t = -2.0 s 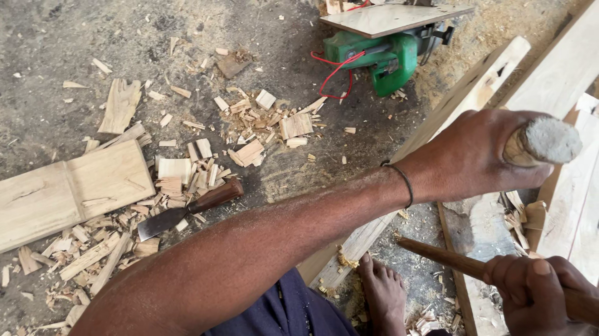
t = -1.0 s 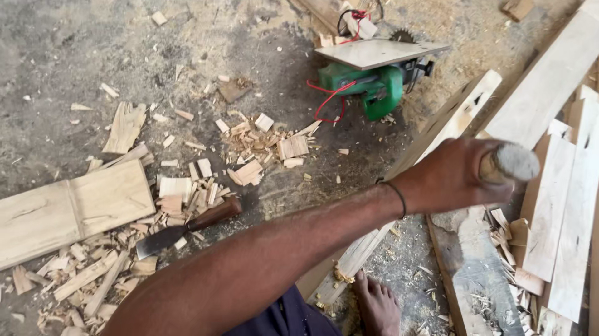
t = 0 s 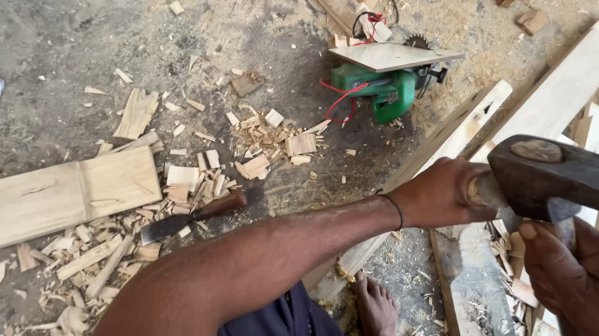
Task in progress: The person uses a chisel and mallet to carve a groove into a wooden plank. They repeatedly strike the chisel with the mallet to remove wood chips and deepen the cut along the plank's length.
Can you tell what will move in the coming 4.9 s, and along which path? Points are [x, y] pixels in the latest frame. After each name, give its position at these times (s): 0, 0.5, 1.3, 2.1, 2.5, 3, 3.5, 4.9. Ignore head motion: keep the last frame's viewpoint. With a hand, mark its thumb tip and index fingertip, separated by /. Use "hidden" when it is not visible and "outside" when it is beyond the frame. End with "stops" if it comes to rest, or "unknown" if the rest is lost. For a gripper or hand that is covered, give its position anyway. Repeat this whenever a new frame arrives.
chisel with mushroomed wooden handle: [483, 190] [495, 190] [478, 150] [505, 179] [529, 211] [538, 221] [539, 225] [538, 226]
hammer with wooden handle: [554, 210] [539, 235] [501, 295] [500, 300] [496, 301] [502, 302] [502, 306] [536, 323]
left hand: [496, 221]/[508, 188] [501, 220]/[509, 186] [484, 172]/[487, 156] [521, 210]/[524, 170] [538, 244]/[545, 193] [545, 258]/[559, 204] [554, 262]/[565, 209] [545, 252]/[534, 233]
right hand: [363, 298]/[361, 271] [370, 304]/[367, 277] [507, 274]/[503, 304] [512, 281]/[510, 305] [509, 282]/[501, 304] [517, 281]/[510, 307] [365, 313]/[359, 279] [365, 290]/[369, 283]

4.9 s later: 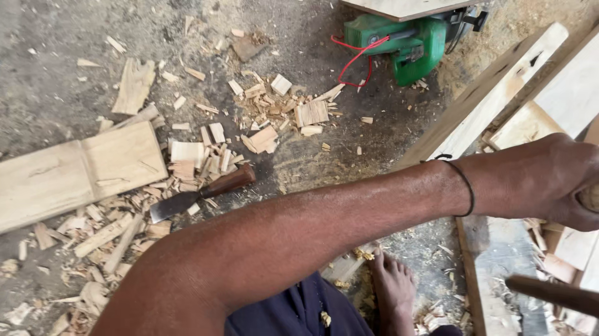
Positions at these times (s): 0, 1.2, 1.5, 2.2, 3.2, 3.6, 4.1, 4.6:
chisel with mushroomed wooden handle: [589, 196] [566, 175] [535, 175] [495, 169] hidden hidden hidden hidden
hammer with wooden handle: [566, 296] [594, 240] [595, 251] [597, 292] [530, 282] [516, 277] [501, 271] [489, 266]
left hand: [594, 226]/[581, 204] [565, 212]/[594, 156] [534, 209]/[555, 161] [491, 196]/[497, 170] unknown
right hand: [381, 260]/[385, 252] [381, 261]/[385, 256] [379, 270]/[379, 245] [518, 265]/[523, 267] [523, 296]/[526, 310] unknown

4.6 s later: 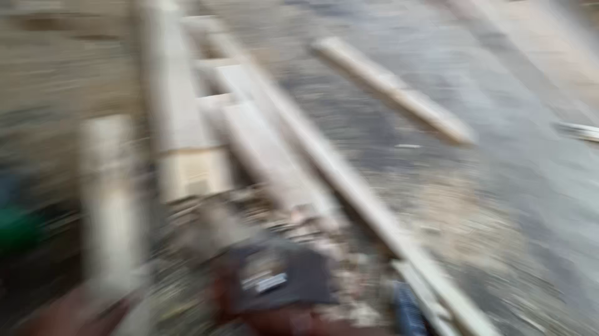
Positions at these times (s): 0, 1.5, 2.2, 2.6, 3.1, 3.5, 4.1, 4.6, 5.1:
chisel with mushroomed wooden handle: hidden [165, 239] [165, 247] [165, 227] [163, 235] [156, 241] [159, 244] outside [136, 181]
hammer with wooden handle: [271, 280] [295, 237] [249, 134] [242, 138] [230, 143] [218, 149] [215, 184] [261, 260] [242, 288]
left hand: [107, 267]/[85, 274] [187, 256]/[165, 209] [191, 267]/[166, 224] [194, 249]/[171, 209] [191, 253]/[173, 215] [186, 260]/[166, 225] [186, 263]/[163, 231] outside/[177, 325] [167, 197]/[151, 186]
right hand: [244, 308]/[242, 277] outside outside/[217, 330] outside/[226, 321] outside/[217, 328] [225, 313]/[203, 287] [236, 215]/[247, 224] [253, 255]/[263, 262] [228, 261]/[247, 282]

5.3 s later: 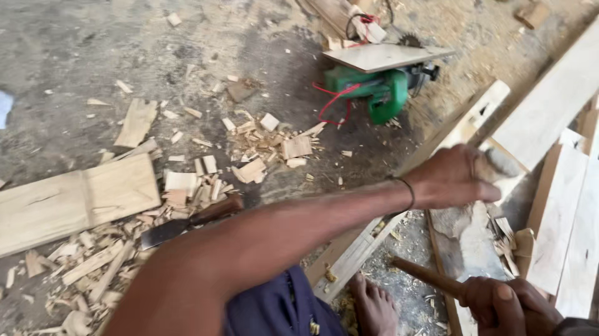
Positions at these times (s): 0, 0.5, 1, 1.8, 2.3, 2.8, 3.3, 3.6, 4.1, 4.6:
chisel with mushroomed wooden handle: [492, 165] [494, 160] [498, 159] [509, 161] [516, 165] [529, 183] [523, 169] [523, 171] [523, 175] [522, 180]
left hand: [505, 193]/[510, 169] [505, 190]/[505, 155] [513, 186]/[513, 154] [523, 189]/[527, 154] [529, 194]/[536, 159] [543, 202]/[543, 174] [542, 191]/[540, 168] [549, 200]/[529, 185] [552, 193]/[528, 183] [541, 211]/[533, 181]
right hand: [505, 277]/[497, 305] [507, 282]/[502, 314] [508, 279]/[503, 311] [509, 281]/[506, 309] [512, 282]/[509, 312] [514, 281]/[509, 304] [517, 273]/[517, 301] [516, 268]/[516, 300] [483, 259]/[486, 270] [376, 308]/[375, 288]

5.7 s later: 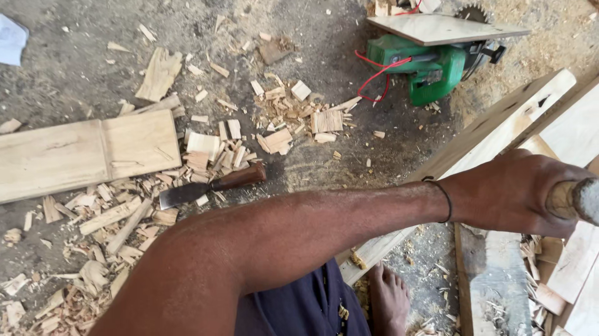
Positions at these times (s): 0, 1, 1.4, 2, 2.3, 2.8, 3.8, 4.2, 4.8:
chisel with mushroomed wooden handle: [571, 200] [528, 194] [498, 193] [462, 167] [425, 177] [410, 256] [561, 168] [539, 171] [536, 170]
hammer with wooden handle: hidden hidden [575, 228] [548, 272] [517, 270] [511, 291] [527, 292] [525, 297] [522, 297]
left hand: [570, 232]/[591, 200] [525, 227]/[545, 192] [509, 226]/[520, 193] [488, 195]/[478, 176] [443, 202]/[429, 190] [425, 261]/[428, 245] [591, 215]/[588, 155] [563, 211]/[562, 162] [563, 208]/[563, 166]
right hand: [376, 286]/[379, 260] [376, 281]/[379, 256] [424, 266]/[435, 250] [494, 226]/[486, 235] [482, 227]/[475, 239] [479, 256]/[474, 274] [548, 274]/[539, 302] [544, 278]/[540, 303] [537, 282]/[535, 309]

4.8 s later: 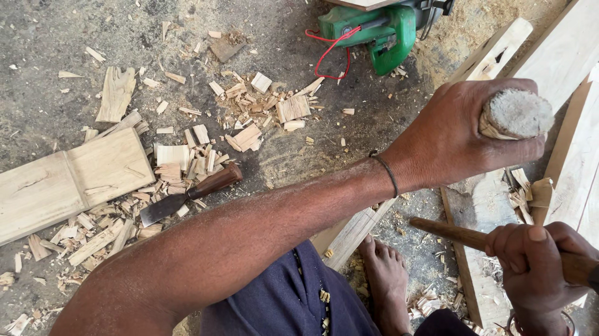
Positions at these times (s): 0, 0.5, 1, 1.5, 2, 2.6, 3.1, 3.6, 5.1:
chisel with mushroomed wooden handle: [507, 118] [546, 161] [530, 155] [511, 146] [497, 146] [481, 151] [462, 156] [484, 134] [505, 108]
hammer with wooden handle: [519, 252] [525, 251] [582, 237] hidden hidden [569, 148] [529, 160] [498, 237] [508, 240]
left hand: [540, 153]/[535, 107] [562, 194]/[573, 136] [543, 195]/[554, 126] [530, 188]/[536, 132] [509, 181]/[511, 142] [495, 185]/[499, 151] [481, 187]/[480, 152] [503, 172]/[501, 146] [539, 132]/[522, 84]
right hand: [532, 234]/[535, 262] [373, 259]/[370, 237] [375, 256]/[373, 232] [375, 253]/[375, 227] [379, 250]/[378, 222] [381, 251]/[381, 226] [481, 201]/[497, 175] [504, 218]/[494, 240] [509, 212]/[508, 244]

